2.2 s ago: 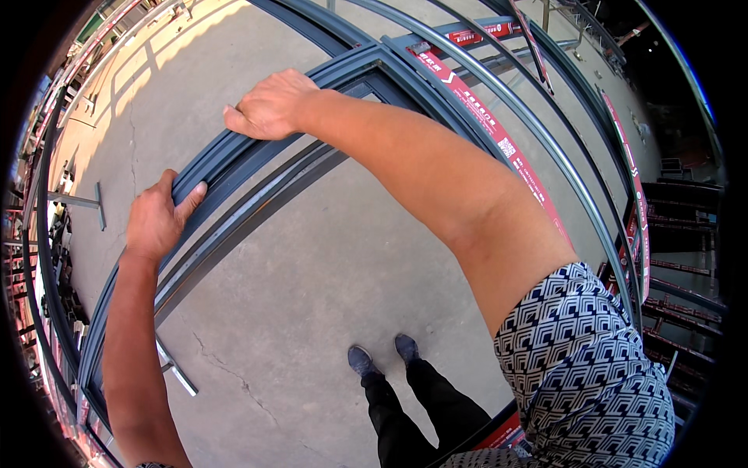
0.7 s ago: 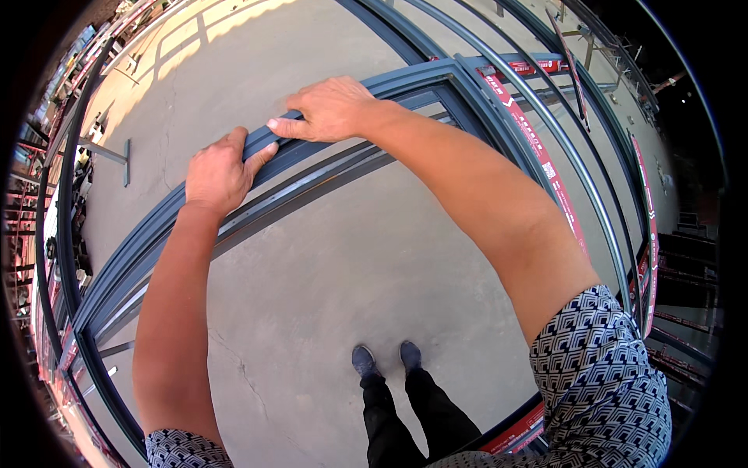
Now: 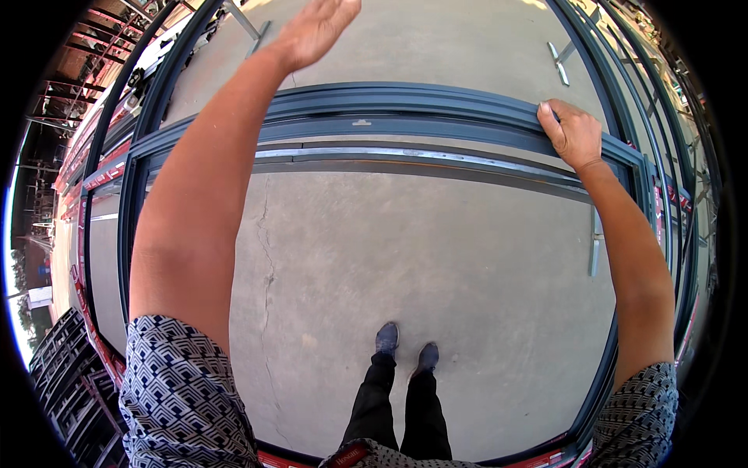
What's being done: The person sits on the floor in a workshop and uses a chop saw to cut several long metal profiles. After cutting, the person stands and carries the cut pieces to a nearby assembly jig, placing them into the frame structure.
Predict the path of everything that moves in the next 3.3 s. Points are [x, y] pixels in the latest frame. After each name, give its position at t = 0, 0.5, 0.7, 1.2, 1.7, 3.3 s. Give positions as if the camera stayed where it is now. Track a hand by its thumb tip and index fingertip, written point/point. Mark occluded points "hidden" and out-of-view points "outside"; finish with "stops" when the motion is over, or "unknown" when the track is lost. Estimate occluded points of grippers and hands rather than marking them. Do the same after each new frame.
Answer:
left hand: [366, 7]/[350, 1] [262, 48]/[257, 56] outside [212, 80]/[210, 93] [325, 67]/[309, 99] [437, 246]/[419, 208]
right hand: [542, 107]/[549, 112] [550, 105]/[551, 109] [558, 106]/[557, 107] [559, 106]/[557, 107] [544, 121]/[552, 103] unknown

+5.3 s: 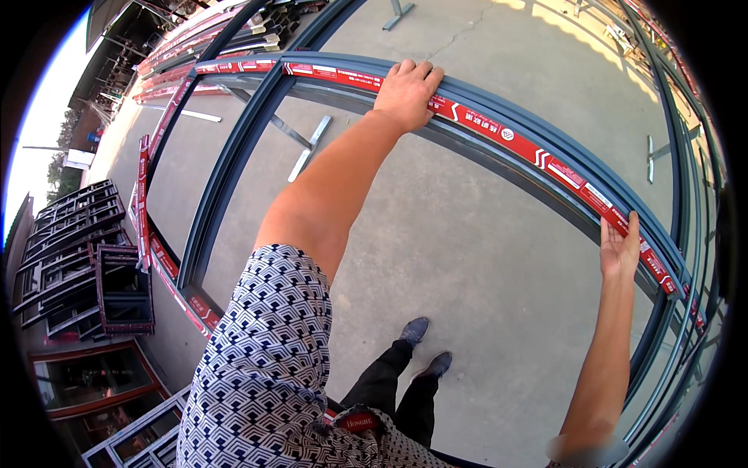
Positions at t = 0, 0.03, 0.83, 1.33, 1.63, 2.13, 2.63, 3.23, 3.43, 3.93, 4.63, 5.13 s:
long grey metal profile with red film: [507, 133] [506, 134] [527, 145] [529, 145] [537, 149] [557, 159] [566, 165] [574, 170] [576, 170] [575, 168] [545, 154] [518, 130]
left hand: [426, 107]/[441, 72] [428, 108]/[441, 72] [488, 134]/[495, 92] [490, 131]/[495, 95] [532, 141]/[519, 110] [577, 162]/[551, 134] [571, 156]/[547, 130] [569, 153]/[546, 127] [570, 152]/[547, 128] [573, 153]/[548, 128] [571, 151]/[534, 132] [437, 63]/[414, 75]
right hand: [633, 211]/[624, 212] [632, 211]/[624, 211] [623, 199]/[605, 201] [625, 198]/[607, 199] [626, 197]/[605, 201] [628, 196]/[601, 200] [631, 218]/[621, 228] [671, 215]/[660, 222] [668, 221]/[657, 229] [665, 219]/[653, 240] [623, 174]/[621, 190] [630, 178]/[628, 196]

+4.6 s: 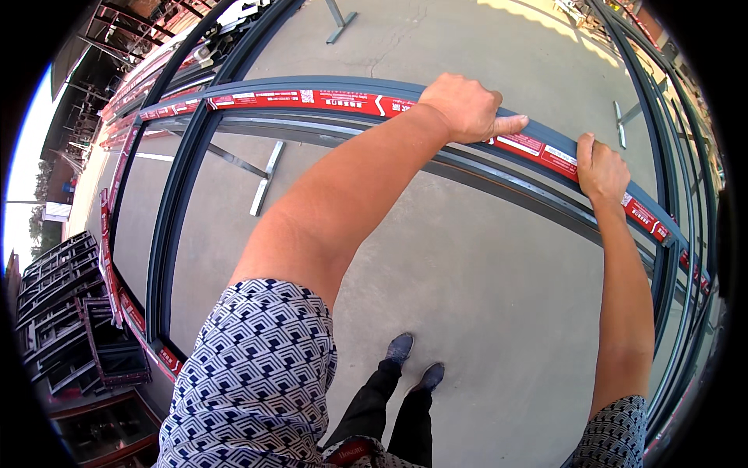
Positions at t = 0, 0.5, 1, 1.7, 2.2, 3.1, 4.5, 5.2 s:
long grey metal profile with red film: [491, 132] [418, 108] [398, 107] [404, 106] [415, 109] [305, 98] [232, 103] [242, 101]
left hand: [517, 119]/[472, 111] [350, 63]/[333, 83] [314, 60]/[306, 75] [331, 62]/[320, 82] [336, 60]/[326, 78] [252, 33]/[269, 45] [224, 98]/[213, 96] [228, 109]/[225, 109]
right hand: [587, 132]/[589, 151] [595, 135]/[599, 157] [602, 138]/[603, 152] [596, 136]/[600, 155] [581, 127]/[586, 150] [411, 72]/[438, 93] stops

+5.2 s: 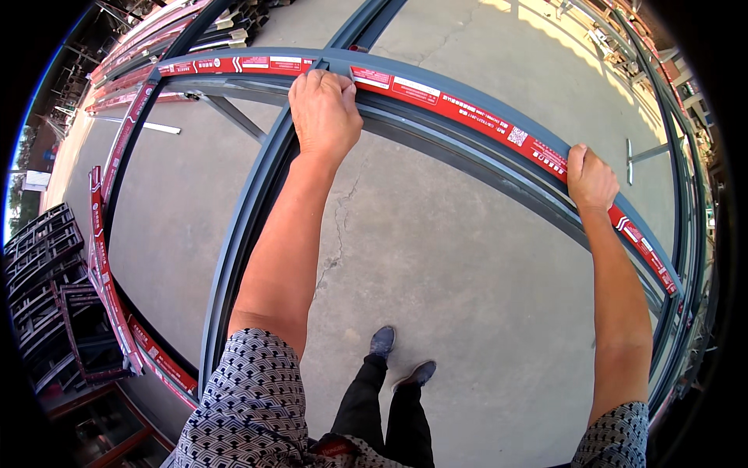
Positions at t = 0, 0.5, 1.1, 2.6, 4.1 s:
long grey metal profile with red film: [559, 163] [567, 169] [614, 207] [574, 195] [574, 195]
left hand: [354, 89]/[349, 88] [463, 241]/[450, 239] [359, 410]/[351, 404] [168, 355]/[161, 348] [137, 282]/[141, 285]
right hand: [579, 144]/[579, 158] [577, 145]/[576, 158] [566, 155]/[564, 158] [400, 413]/[406, 400] [142, 319]/[159, 309]

